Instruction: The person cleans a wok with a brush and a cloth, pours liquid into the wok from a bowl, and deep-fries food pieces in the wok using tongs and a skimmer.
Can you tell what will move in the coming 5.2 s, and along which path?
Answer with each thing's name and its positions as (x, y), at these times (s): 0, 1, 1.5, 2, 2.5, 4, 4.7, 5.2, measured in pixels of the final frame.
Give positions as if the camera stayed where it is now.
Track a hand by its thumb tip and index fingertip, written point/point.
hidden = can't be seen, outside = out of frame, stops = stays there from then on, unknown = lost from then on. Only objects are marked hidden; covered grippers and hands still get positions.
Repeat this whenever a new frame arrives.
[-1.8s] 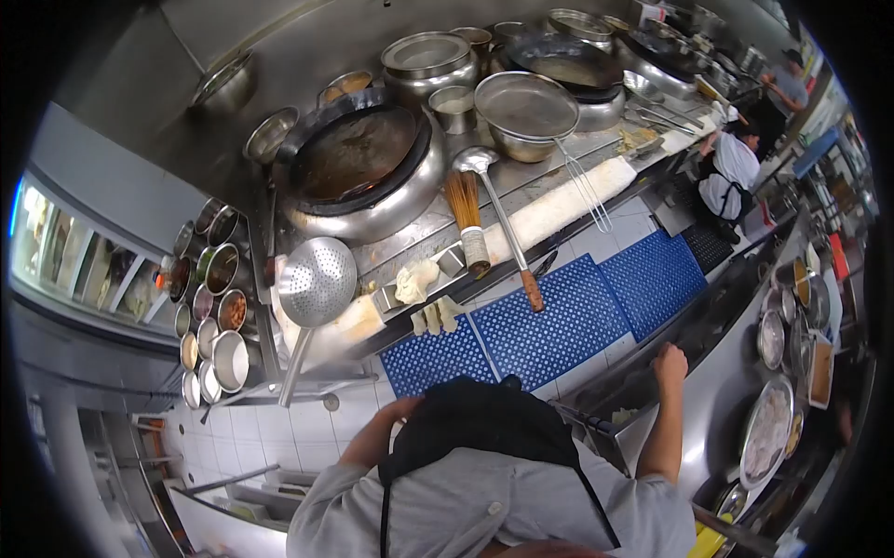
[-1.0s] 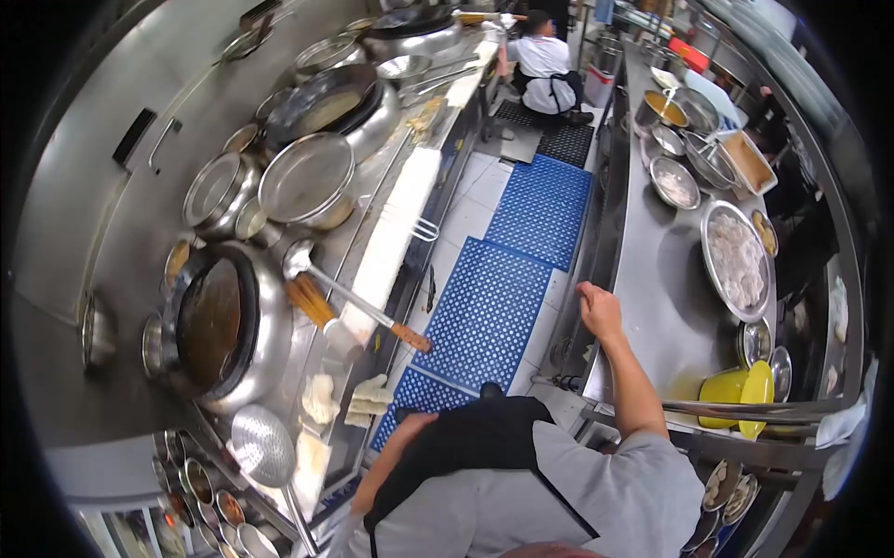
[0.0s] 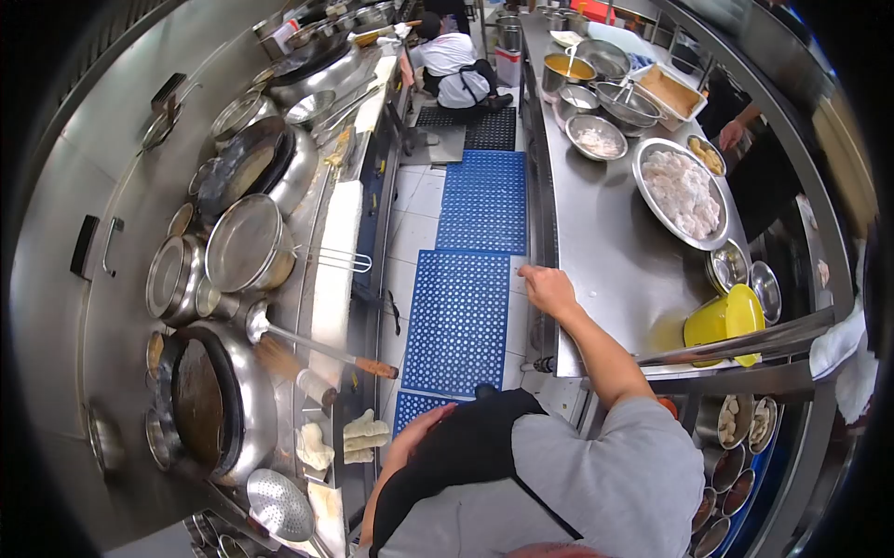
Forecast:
large steel basin of floured food pieces: (680, 194) (680, 194) (665, 211) (645, 257) stops
steel ladle with wooden handle: (314, 345) (314, 345) (314, 345) (314, 345) (314, 345) (307, 343) (287, 344) (287, 344)
left hand: (441, 408)/(456, 409) (420, 446)/(417, 445) (408, 450)/(405, 445) (402, 466)/(398, 464) (401, 477)/(398, 474) (399, 374)/(388, 360) (416, 434)/(420, 423) (388, 502)/(387, 499)
right hand: (528, 279)/(523, 274) (643, 204)/(636, 207) (649, 235)/(647, 235) (642, 304)/(631, 294) (478, 322)/(488, 329) (517, 301)/(530, 301) stops

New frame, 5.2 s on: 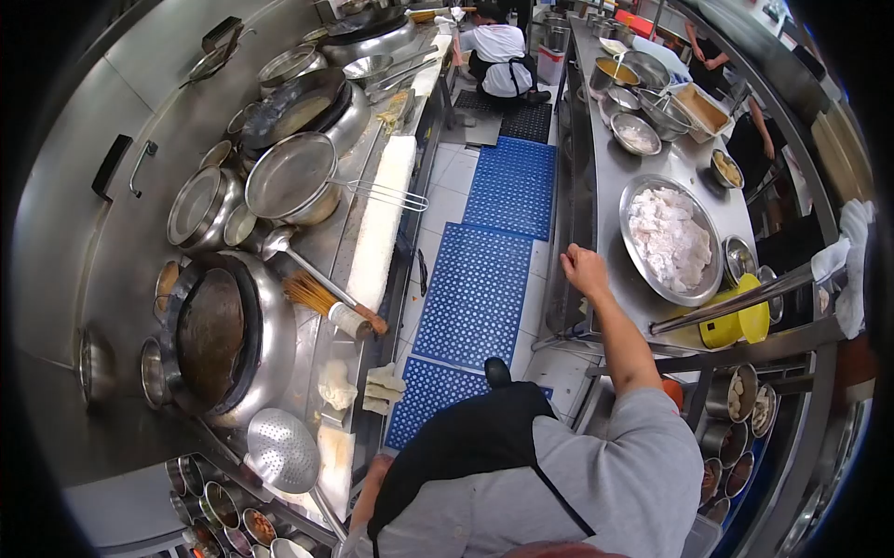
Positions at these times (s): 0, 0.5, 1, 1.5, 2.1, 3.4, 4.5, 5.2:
white wadded cloth: (337, 384) (337, 384) (337, 384) (337, 384) (337, 384) (337, 384) (337, 384) (314, 398)
left hand: (397, 458)/(396, 455) (425, 412)/(424, 401) (412, 424)/(405, 421) (421, 417)/(415, 414) (422, 422)/(414, 418) (419, 424)/(418, 416) (394, 388)/(394, 382) (307, 400)/(299, 385)
right hand: (563, 256)/(573, 258) (567, 256)/(575, 259) (569, 253)/(577, 258) (568, 250)/(577, 257) (566, 250)/(576, 258) (561, 253)/(574, 260) (556, 261)/(556, 258) (342, 339)/(345, 313)

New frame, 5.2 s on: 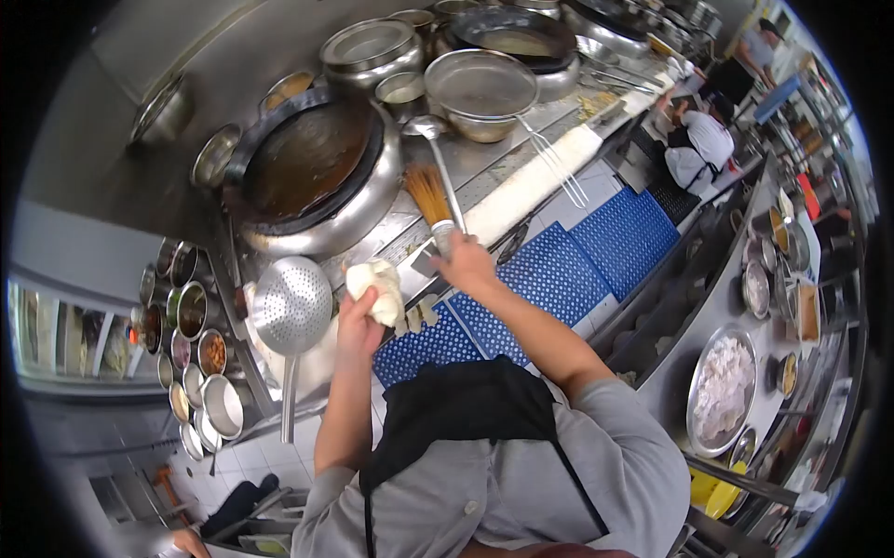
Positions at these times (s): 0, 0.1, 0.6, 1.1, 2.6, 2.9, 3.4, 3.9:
bamboo wok brush: (436, 211) (433, 209) (511, 210) (637, 212) (614, 69) (612, 66) (614, 60) (637, 77)
white wadded cloth: (376, 289) (372, 280) (428, 228) (587, 200) (573, 73) (562, 61) (563, 56) (541, 58)
left hand: (372, 289)/(370, 268) (370, 283)/(371, 257) (418, 222)/(441, 206) (597, 206)/(591, 190) (564, 55)/(569, 62) (550, 47)/(561, 56) (557, 46)/(562, 47) (541, 46)/(540, 50)
right hand: (438, 257)/(456, 237) (435, 254)/(451, 229) (567, 259)/(546, 258) (638, 254)/(634, 239) (641, 75)/(634, 66) (639, 72)/(632, 61) (638, 70)/(635, 59) (657, 92)/(657, 83)

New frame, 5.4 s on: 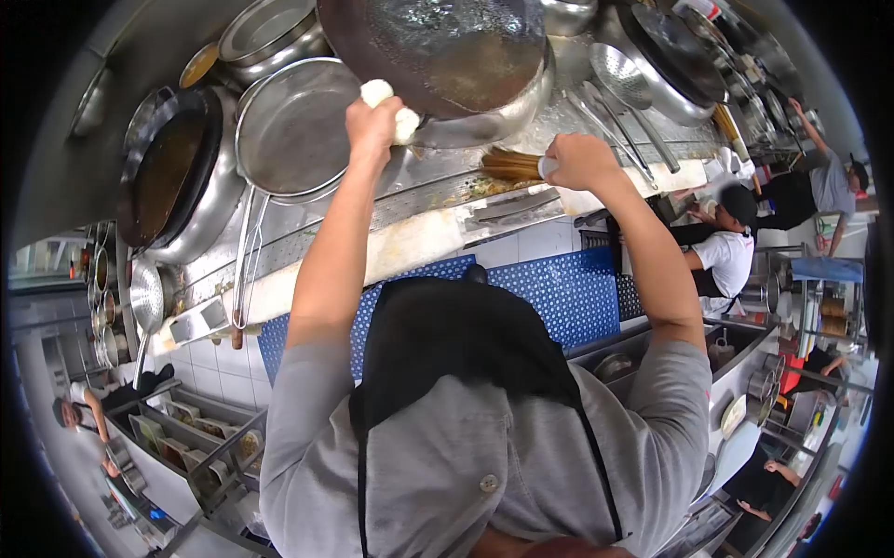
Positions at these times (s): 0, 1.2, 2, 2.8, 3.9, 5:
bamboo wok brush: (522, 166) (539, 159) (548, 182) outside outside (490, 28)
white wadded cloth: (390, 110) (390, 120) (392, 147) (454, 93) (407, 293) hidden
black wok: (430, 39) (438, 47) (449, 55) (445, 34) stops
left hand: (395, 104)/(392, 99) (395, 113)/(386, 106) (395, 139)/(385, 132) (453, 80)/(457, 86) (416, 293)/(415, 275) (562, 224)/(555, 210)
right hand: (557, 171)/(560, 157) (565, 158)/(563, 147) (565, 238)/(584, 207) (555, 4)/outside outside (517, 37)/(519, 31)

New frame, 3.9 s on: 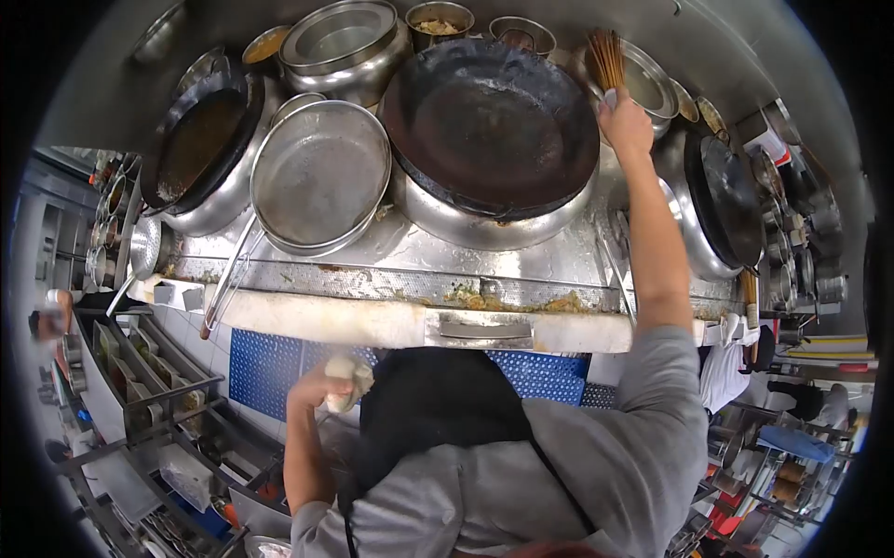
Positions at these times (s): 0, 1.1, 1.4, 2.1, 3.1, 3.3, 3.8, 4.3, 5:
bamboo wok brush: (608, 73) (532, 134) (604, 66) (506, 116) (501, 108) (499, 129) (556, 139) (603, 124) (613, 77)
white wadded cloth: (348, 381) hidden hidden (404, 415) (405, 408) (402, 405) (401, 415) (406, 412) (396, 418)
left hand: (353, 387)/(363, 364) (533, 349)/(533, 332) (529, 356)/(529, 338) (414, 414)/(403, 416) (418, 412)/(403, 411) (411, 409)/(395, 408) (413, 418)/(399, 417) (415, 416)/(406, 415) (406, 420)/(395, 416)
right hand: (596, 112)/(610, 95) (558, 158)/(566, 147) (609, 112)/(619, 85) (524, 147)/(529, 128) (523, 142)/(530, 124) (539, 157)/(535, 135) (592, 161)/(579, 138) (646, 147)/(636, 128) (623, 111)/(635, 89)

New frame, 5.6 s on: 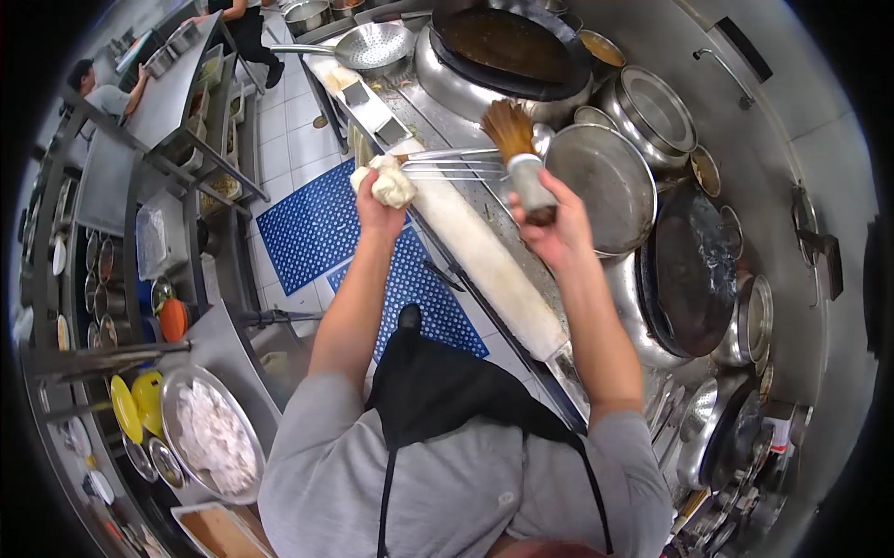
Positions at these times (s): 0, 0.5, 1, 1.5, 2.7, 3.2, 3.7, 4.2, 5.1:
bamboo wok brush: (520, 160) (445, 134) (442, 138) (442, 138) (442, 138) (442, 138) (442, 138) hidden hidden
white wadded cloth: (386, 181) (376, 211) (403, 216) (479, 253) (539, 167) (541, 172) (548, 168) (648, 142) (721, 187)
round mesh strainer with wire handle: (599, 190) (599, 190) (599, 190) (656, 161) (688, 286) stops
steel bowl of dark oil: (590, 197) (590, 197) (590, 197) (590, 197) (586, 201) (586, 203) (592, 204) (671, 204) (703, 245)
left hand: (368, 173)/(385, 161) (362, 198)/(384, 188) (409, 209)/(420, 208) (490, 249)/(499, 247) (557, 170)/(548, 160) (555, 170)/(554, 162) (562, 167)/(561, 158) (667, 145)/(663, 137) (737, 191)/(728, 186)
right hand: (545, 171)/(527, 173) (383, 144)/(418, 127) (472, 243)/(472, 244) (604, 269)/(611, 253) (603, 292)/(599, 291) (592, 252)/(599, 259) (612, 254)/(620, 263) (702, 259)/(705, 269) (720, 297)/(718, 305)

